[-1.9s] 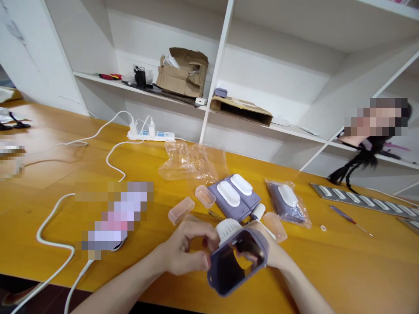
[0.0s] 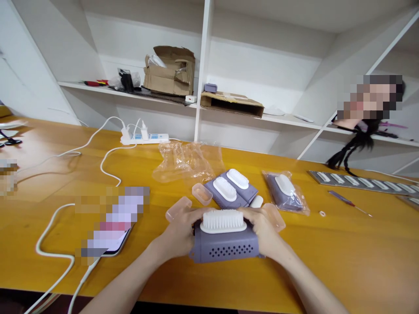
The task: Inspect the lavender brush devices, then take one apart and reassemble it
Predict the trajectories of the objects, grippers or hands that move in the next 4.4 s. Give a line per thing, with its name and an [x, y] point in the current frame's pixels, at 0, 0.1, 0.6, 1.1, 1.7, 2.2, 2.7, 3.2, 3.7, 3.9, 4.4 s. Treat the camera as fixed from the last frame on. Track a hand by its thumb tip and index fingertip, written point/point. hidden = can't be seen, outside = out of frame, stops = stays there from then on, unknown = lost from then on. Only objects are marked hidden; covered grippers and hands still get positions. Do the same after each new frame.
lavender perforated brush housing with white bristles: [225, 238] [223, 240] [230, 227] [209, 219] [214, 234] [221, 219] [224, 230] [227, 225] [219, 227] [219, 226] [222, 221]
left hand: [207, 233]/[221, 221] [211, 240]/[226, 214] [195, 210]/[210, 192] [191, 194]/[203, 191] [196, 205]/[210, 198] [189, 201]/[199, 192] [206, 208]/[215, 220] [199, 203]/[212, 214] [200, 203]/[200, 219] [198, 201]/[199, 217] [198, 201]/[201, 216]
right hand: [240, 229]/[238, 232] [238, 230]/[237, 233] [242, 221]/[238, 217] [246, 216]/[242, 201] [239, 224]/[240, 245] [244, 209]/[248, 237] [250, 209]/[250, 230] [253, 210]/[260, 233] [242, 213]/[243, 241] [240, 211]/[241, 242] [245, 206]/[247, 233]

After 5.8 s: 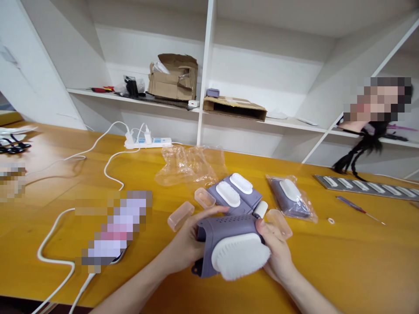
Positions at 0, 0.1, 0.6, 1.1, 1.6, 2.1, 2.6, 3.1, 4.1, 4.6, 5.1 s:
lavender perforated brush housing with white bristles: [231, 248] [232, 248] [231, 253] [239, 231] [237, 231] [234, 226] [221, 232] [225, 235] [223, 239] [218, 237] [235, 229]
left hand: [226, 244]/[228, 210] [226, 247]/[229, 213] [227, 256]/[222, 222] [172, 201]/[176, 180] [163, 200]/[165, 186] [204, 214]/[205, 213] [204, 208]/[195, 228] [205, 210]/[205, 228] [208, 211]/[212, 224] [203, 208]/[197, 225] [201, 210]/[204, 206]
right hand: [257, 218]/[254, 241] [256, 218]/[253, 241] [253, 221]/[248, 238] [260, 211]/[262, 226] [257, 210]/[265, 225] [254, 215]/[249, 219] [242, 225]/[241, 246] [245, 216]/[243, 236] [244, 219]/[247, 241] [242, 224]/[242, 252] [257, 205]/[264, 226]

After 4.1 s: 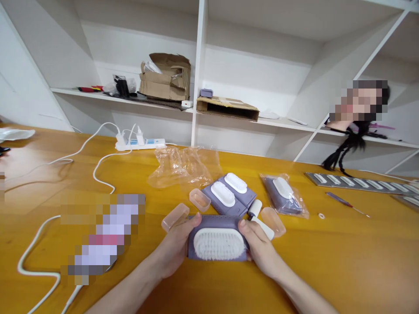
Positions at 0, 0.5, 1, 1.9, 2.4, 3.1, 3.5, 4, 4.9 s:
lavender perforated brush housing with white bristles: [218, 239] [214, 237] [230, 228] [225, 246] [230, 227] [219, 240] [212, 233] [208, 232] [233, 241]
left hand: [203, 212]/[207, 225] [198, 209]/[192, 226] [195, 211]/[198, 207] [217, 235]/[218, 205] [200, 215]/[207, 205] [196, 215]/[207, 221] [191, 206]/[197, 206] [194, 204]/[200, 200] [199, 228]/[211, 211]
right hand: [239, 218]/[242, 239] [237, 223]/[238, 251] [251, 204]/[259, 224] [247, 215]/[239, 228] [251, 208]/[247, 219] [241, 219]/[237, 235] [247, 219]/[232, 226] [246, 231]/[241, 213] [245, 230]/[239, 230]

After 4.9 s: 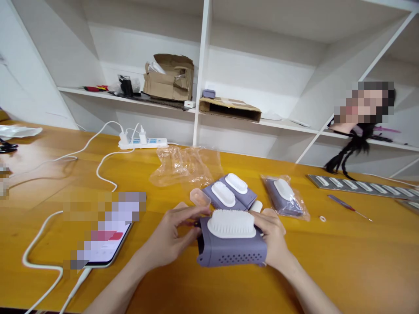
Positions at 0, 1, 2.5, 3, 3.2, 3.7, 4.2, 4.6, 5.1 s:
lavender perforated brush housing with white bristles: [232, 241] [225, 255] [235, 240] [231, 235] [229, 238] [226, 255] [225, 256] [225, 258] [224, 253]
left hand: [198, 227]/[211, 210] [199, 244]/[217, 234] [211, 263]/[218, 228] [196, 232]/[189, 241] [190, 239]/[189, 244] [191, 238]/[192, 248] [191, 238]/[187, 253] [193, 240]/[191, 253] [194, 234]/[191, 248]
right hand: [244, 230]/[239, 230] [240, 244]/[238, 245] [237, 236]/[243, 240] [242, 240]/[251, 240] [243, 237]/[251, 242] [245, 244]/[244, 249] [247, 240]/[251, 253] [249, 234]/[249, 247] [254, 236]/[247, 248]

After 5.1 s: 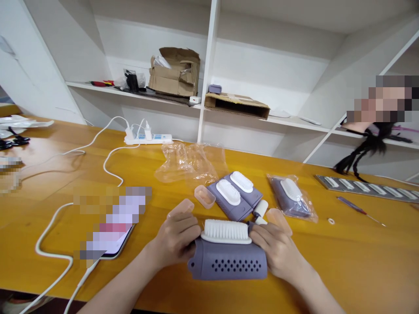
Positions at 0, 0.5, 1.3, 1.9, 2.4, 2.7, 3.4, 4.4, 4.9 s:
lavender perforated brush housing with white bristles: [229, 253] [228, 250] [234, 233] [218, 230] [213, 222] [218, 229] [231, 223] [226, 244] [227, 254]
left hand: [200, 232]/[196, 246] [197, 230]/[192, 246] [202, 214]/[207, 202] [205, 206]/[208, 199] [195, 205]/[198, 190] [192, 211]/[201, 199] [195, 204]/[194, 187] [221, 239]/[222, 216] [220, 251]/[223, 226]
right hand: [260, 237]/[253, 248] [256, 236]/[250, 246] [266, 227]/[258, 231] [250, 231]/[244, 227] [246, 226]/[246, 228] [245, 238]/[237, 246] [258, 213]/[253, 233] [249, 222]/[249, 243] [248, 226]/[251, 250]

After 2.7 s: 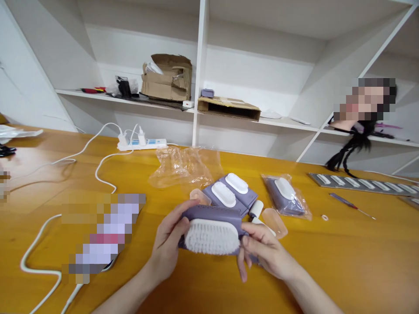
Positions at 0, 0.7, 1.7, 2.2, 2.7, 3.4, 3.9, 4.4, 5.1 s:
lavender perforated brush housing with white bristles: [212, 231] [226, 224] [221, 246] [222, 257] [222, 258] [238, 242] [239, 262] [238, 247] [219, 223]
left hand: [186, 215]/[195, 202] [188, 208]/[187, 191] [215, 241]/[216, 218] [214, 254]/[217, 228] [212, 256]/[215, 232] [232, 309]/[216, 202] outside/[220, 218] [223, 287]/[215, 206] [195, 204]/[194, 221]
right hand: [239, 239]/[232, 247] [251, 213]/[248, 234] [243, 222]/[245, 244] [242, 227]/[246, 251] [243, 226]/[248, 251] [254, 210]/[241, 222] unknown

